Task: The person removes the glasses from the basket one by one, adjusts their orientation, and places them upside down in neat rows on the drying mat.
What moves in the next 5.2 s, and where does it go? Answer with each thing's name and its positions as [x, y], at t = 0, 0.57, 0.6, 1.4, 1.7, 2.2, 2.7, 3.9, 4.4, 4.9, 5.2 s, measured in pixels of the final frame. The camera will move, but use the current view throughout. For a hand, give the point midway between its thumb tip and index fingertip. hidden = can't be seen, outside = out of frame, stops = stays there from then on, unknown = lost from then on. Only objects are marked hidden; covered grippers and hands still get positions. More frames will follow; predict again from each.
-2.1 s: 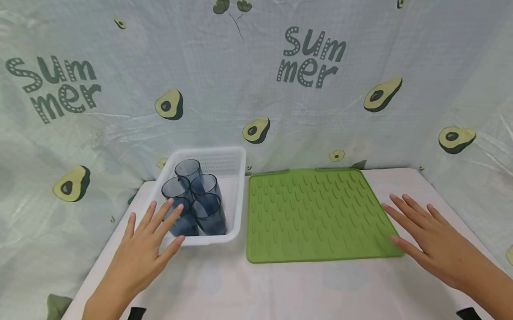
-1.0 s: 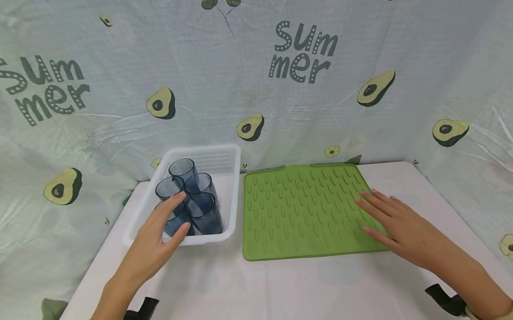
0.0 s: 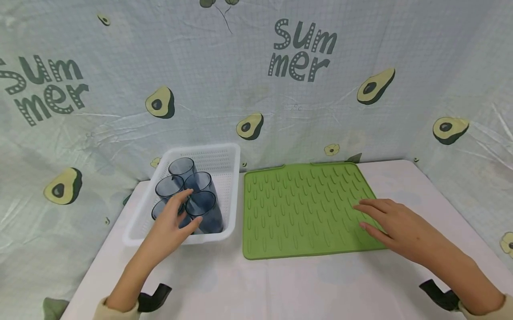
blue translucent drinking glass: [206, 212] [208, 211] [208, 211] [213, 208] [215, 208] [215, 209] [216, 207] [217, 193] [215, 192] [220, 191] [222, 192]
left hand: [194, 204] [199, 201] [200, 201] [209, 200] [214, 199] [213, 199] [214, 195] [216, 184] [213, 182] [219, 185] [222, 184]

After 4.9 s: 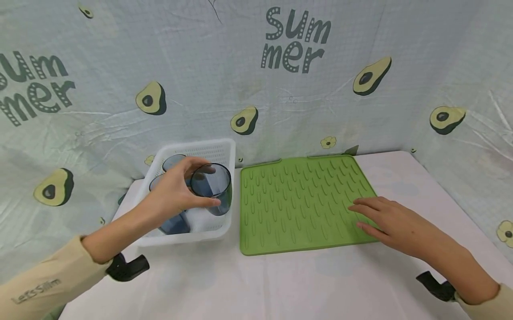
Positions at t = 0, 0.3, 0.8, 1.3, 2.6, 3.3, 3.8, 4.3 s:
blue translucent drinking glass: [212, 188] [214, 190] [221, 190] [242, 198] [272, 203] [276, 202] [275, 208] [279, 218]
left hand: [211, 182] [214, 182] [219, 190] [236, 194] [248, 199] [250, 201] [253, 212] [260, 219]
right hand: [349, 218] [351, 219] [350, 218] [336, 214] [300, 205] [297, 202] [298, 210] [291, 221]

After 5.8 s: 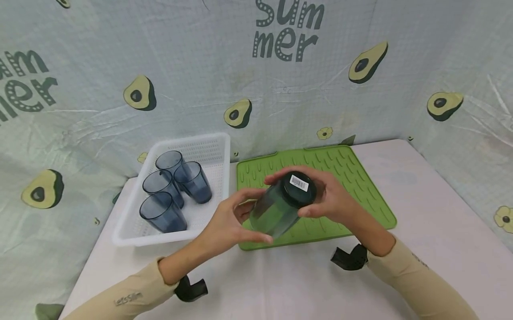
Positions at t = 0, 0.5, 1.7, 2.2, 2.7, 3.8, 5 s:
blue translucent drinking glass: [282, 204] [284, 198] [291, 189] [292, 188] [293, 185] [286, 178] [280, 175]
left hand: [266, 215] [266, 208] [215, 198] [191, 194] [175, 193] [156, 201] [152, 205]
right hand: [282, 193] [282, 188] [287, 185] [287, 184] [287, 180] [279, 173] [272, 170]

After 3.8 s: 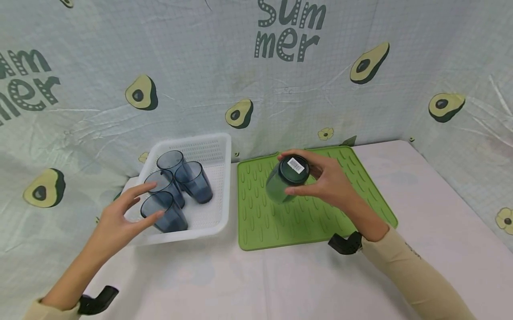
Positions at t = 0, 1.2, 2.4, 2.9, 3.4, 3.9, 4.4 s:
blue translucent drinking glass: [287, 179] [281, 175] [266, 164] [258, 159] [254, 158] [253, 153] [250, 151]
blue translucent drinking glass: [164, 212] [166, 212] [178, 209] [180, 209] [182, 208] [186, 207] [190, 205]
left hand: [157, 200] [153, 204] [175, 201] [176, 200] [179, 201] stops
right hand: [280, 174] [273, 170] [256, 154] [249, 149] [243, 146] [242, 142] [239, 140]

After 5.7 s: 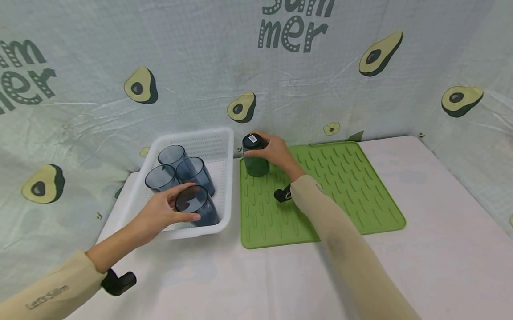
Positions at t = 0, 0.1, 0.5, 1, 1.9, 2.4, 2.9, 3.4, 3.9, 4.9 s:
blue translucent drinking glass: [197, 206] [197, 205] [197, 206] [193, 203] [191, 196] [191, 191] [190, 190] [187, 190] [183, 188] [193, 187]
left hand: [194, 200] [194, 200] [195, 200] [192, 195] [189, 190] [189, 186] [187, 185] [184, 186] [187, 188] [178, 189]
right hand: [245, 144] [244, 143] [246, 142] [246, 142] [246, 143] [244, 143] [246, 142] [248, 142] [243, 154] [236, 166]

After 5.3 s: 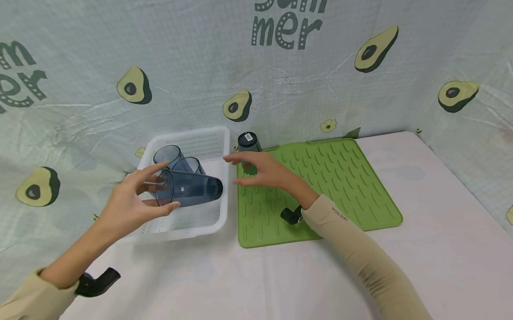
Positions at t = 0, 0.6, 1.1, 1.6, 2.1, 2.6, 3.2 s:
blue translucent drinking glass: [188, 188] [188, 186] [197, 183] [200, 182] [197, 185] [204, 183] [209, 183]
left hand: [171, 185] [168, 188] [169, 194] [174, 195] [187, 193] [192, 193] [198, 195]
right hand: [227, 170] [227, 173] [219, 173] [224, 174] [217, 169] stops

